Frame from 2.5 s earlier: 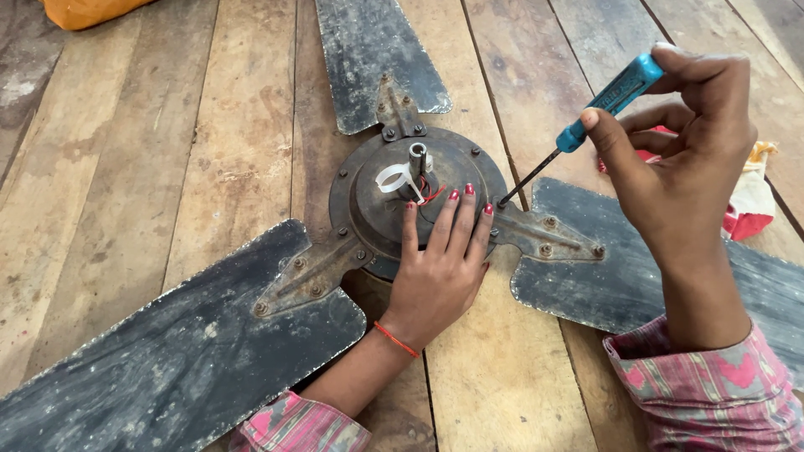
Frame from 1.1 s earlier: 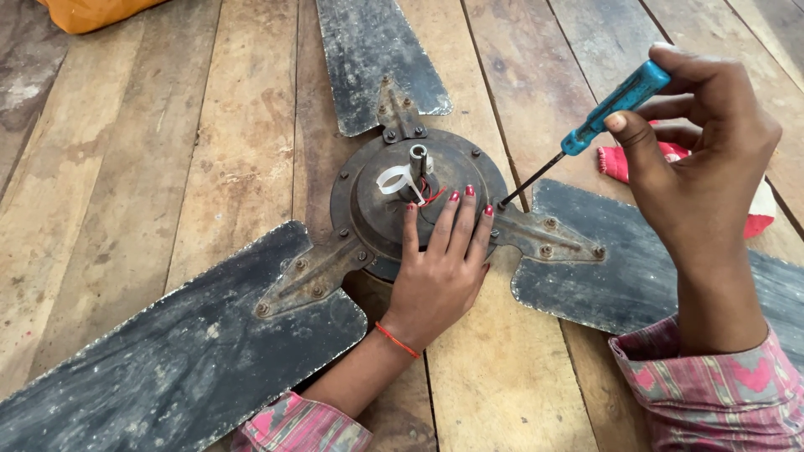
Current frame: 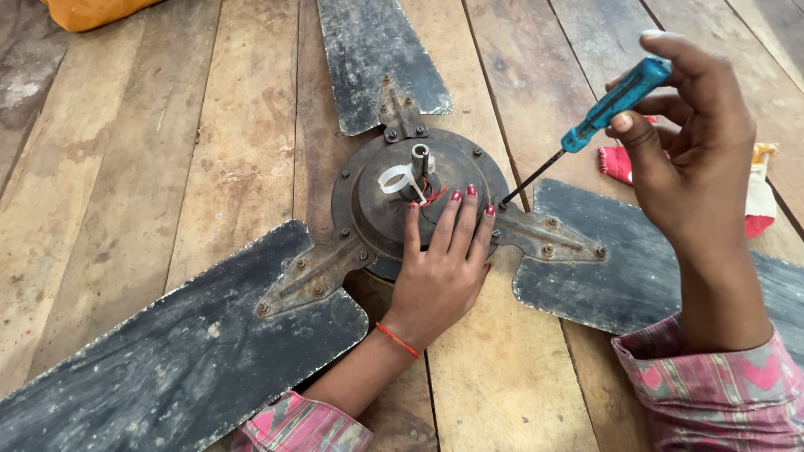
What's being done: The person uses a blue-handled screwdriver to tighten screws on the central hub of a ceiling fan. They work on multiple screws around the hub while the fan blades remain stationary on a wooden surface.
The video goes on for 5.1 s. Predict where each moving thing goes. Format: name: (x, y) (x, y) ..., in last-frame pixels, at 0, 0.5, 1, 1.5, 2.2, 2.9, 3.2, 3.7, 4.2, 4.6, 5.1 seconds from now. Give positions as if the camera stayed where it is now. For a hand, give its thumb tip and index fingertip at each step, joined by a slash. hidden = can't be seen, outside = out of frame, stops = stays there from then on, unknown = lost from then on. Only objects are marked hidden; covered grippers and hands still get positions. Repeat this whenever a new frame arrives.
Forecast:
blue-handled screwdriver: (594, 122) (587, 140) (590, 137) (597, 132) (602, 146) (604, 140) (604, 140) (596, 138) (594, 139) (596, 135) (605, 132)
right hand: (606, 114)/(649, 46) (591, 139)/(624, 92) (593, 135)/(638, 82) (592, 125)/(649, 75) (625, 151)/(621, 98) (626, 141)/(626, 82) (625, 141)/(627, 80) (603, 136)/(617, 88) (599, 134)/(619, 89) (595, 132)/(630, 86) (590, 119)/(651, 64)

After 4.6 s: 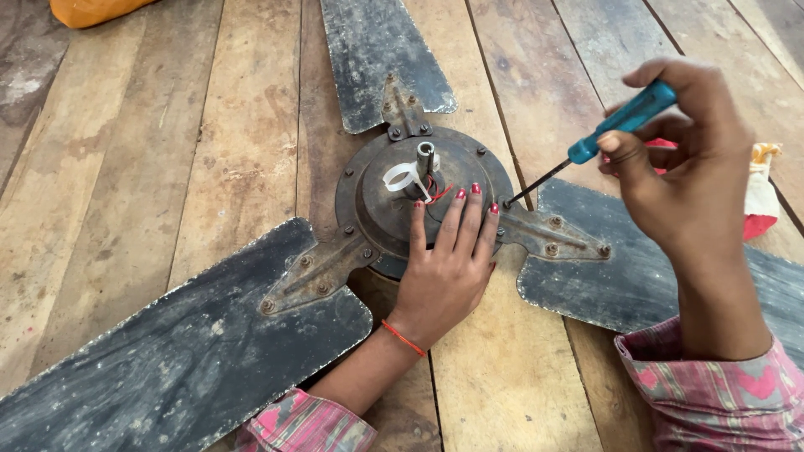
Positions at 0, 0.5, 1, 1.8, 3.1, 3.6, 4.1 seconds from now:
blue-handled screwdriver: (602, 134) (611, 131) (607, 129) (611, 133) (590, 130) (593, 128) (592, 120)
right hand: (601, 131)/(636, 85) (596, 118)/(658, 63) (592, 118)/(651, 53) (608, 119)/(654, 75) (575, 128)/(625, 77) (578, 133)/(635, 87) (568, 124)/(641, 50)

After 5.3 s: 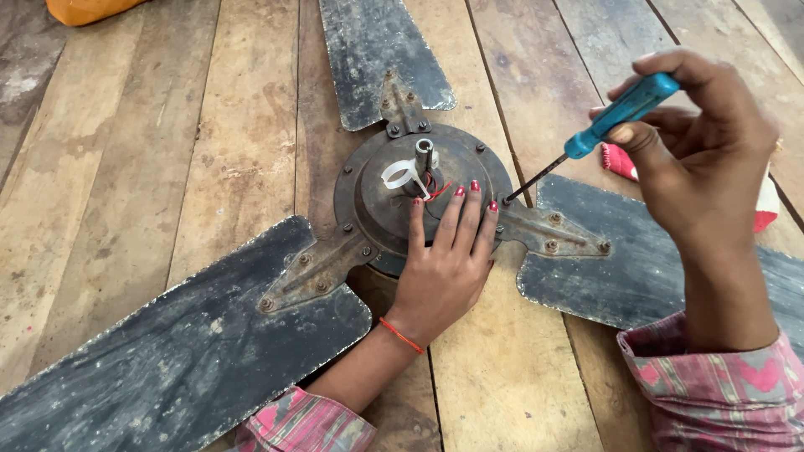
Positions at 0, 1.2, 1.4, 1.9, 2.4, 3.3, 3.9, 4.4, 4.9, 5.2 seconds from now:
blue-handled screwdriver: (601, 128) (588, 135) (594, 131) (591, 123) (582, 134) (587, 125) (590, 125) (595, 123) (607, 131) (601, 132)
right hand: (612, 118)/(642, 73) (589, 126)/(612, 68) (590, 122)/(623, 77) (595, 109)/(631, 51) (580, 123)/(619, 87) (563, 122)/(610, 103) (558, 122)/(634, 49) (600, 111)/(643, 39) (611, 117)/(644, 87) (601, 116)/(639, 87)

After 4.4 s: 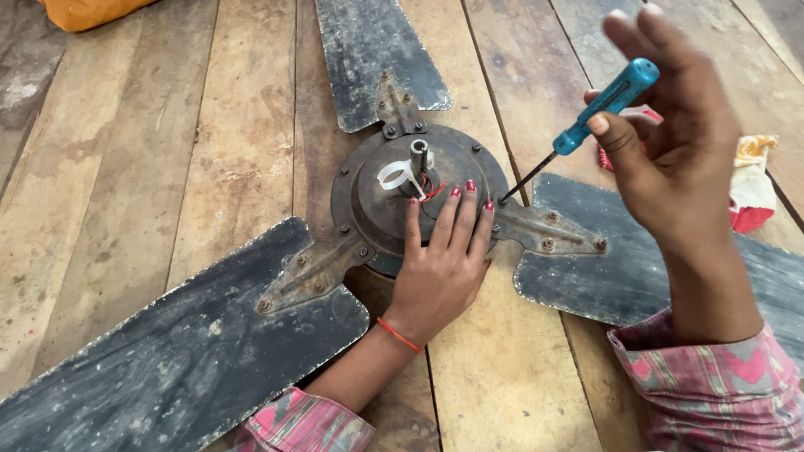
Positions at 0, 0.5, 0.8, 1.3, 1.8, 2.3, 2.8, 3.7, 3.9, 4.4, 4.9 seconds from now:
blue-handled screwdriver: (588, 122) (601, 129) (594, 130) (595, 127) (590, 126) (544, 136) (423, 149) (383, 184) (385, 177) (393, 167) (385, 177)
left hand: (487, 260)/(486, 204) (488, 259)/(486, 204) (488, 260)/(485, 204) (487, 261)/(487, 205) (486, 261)/(483, 206) (482, 257)/(480, 208) (456, 272)/(466, 221) (411, 326)/(356, 246) stops
right hand: (593, 110)/(634, 37) (604, 115)/(637, 85) (594, 114)/(631, 85) (585, 103)/(633, 80) (583, 104)/(635, 70) (540, 118)/(579, 65) (429, 159)/(407, 117) (375, 179)/(385, 110) (381, 173)/(390, 102) (396, 157)/(400, 94) (391, 175)/(387, 117)

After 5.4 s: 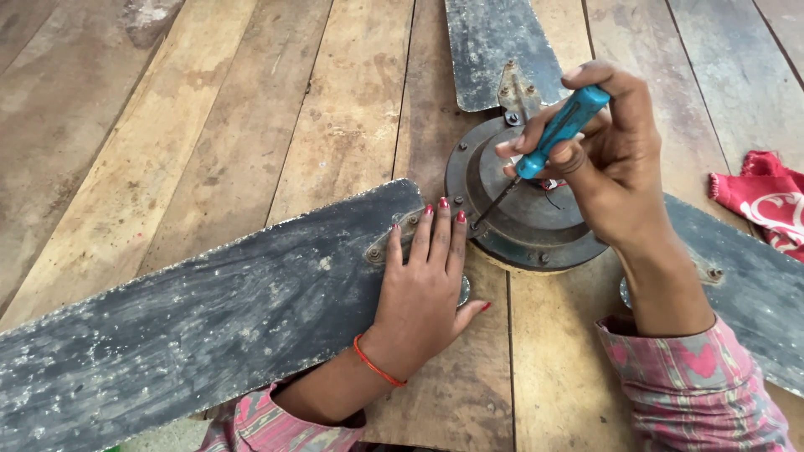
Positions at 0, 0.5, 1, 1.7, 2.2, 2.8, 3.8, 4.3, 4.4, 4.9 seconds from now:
blue-handled screwdriver: (546, 146) (538, 145) (546, 141) (539, 149) (534, 133) (525, 135) (517, 143) (508, 149) (507, 150) (496, 147)
left hand: (485, 306)/(456, 216) (485, 305)/(456, 215) (486, 306)/(456, 215) (484, 306)/(455, 216) (487, 306)/(457, 215) (485, 309)/(456, 215) (474, 292)/(460, 216) (458, 283)/(458, 220) (458, 285)/(458, 219) (459, 291)/(458, 219)
right hand: (556, 145)/(569, 87) (528, 144)/(561, 89) (536, 123)/(586, 66) (545, 146)/(549, 80) (530, 129)/(563, 52) (522, 128)/(542, 68) (519, 130)/(525, 82) (517, 137)/(510, 105) (517, 138)/(507, 108) (492, 146)/(490, 96)

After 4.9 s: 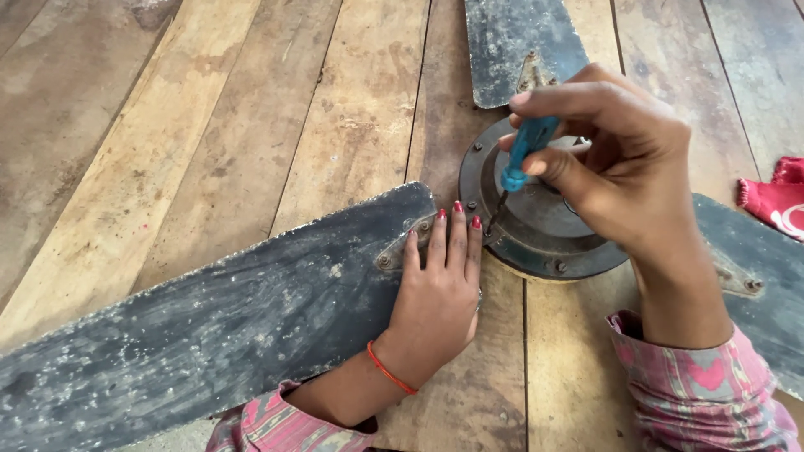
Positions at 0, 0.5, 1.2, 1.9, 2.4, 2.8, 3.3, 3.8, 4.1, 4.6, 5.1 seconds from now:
blue-handled screwdriver: (523, 157) (512, 162) (518, 167) (553, 166) (557, 146) (519, 128) (511, 155) (528, 156) (534, 167) (532, 175) (563, 124)
left hand: (469, 294)/(472, 222) (484, 299)/(469, 222) (483, 300)/(468, 222) (493, 306)/(471, 223) (490, 308)/(472, 222) (503, 306)/(473, 222) (492, 307)/(474, 218) (486, 295)/(472, 222) (495, 309)/(468, 224) (489, 306)/(468, 231) (491, 299)/(469, 226)
right hand: (518, 155)/(519, 103) (494, 149)/(517, 104) (494, 158)/(526, 108) (500, 144)/(577, 119) (529, 123)/(548, 114) (518, 124)/(502, 124) (461, 134)/(496, 147) (575, 105)/(517, 179) (579, 123)/(527, 195) (569, 137)/(544, 200) (626, 63)/(568, 155)

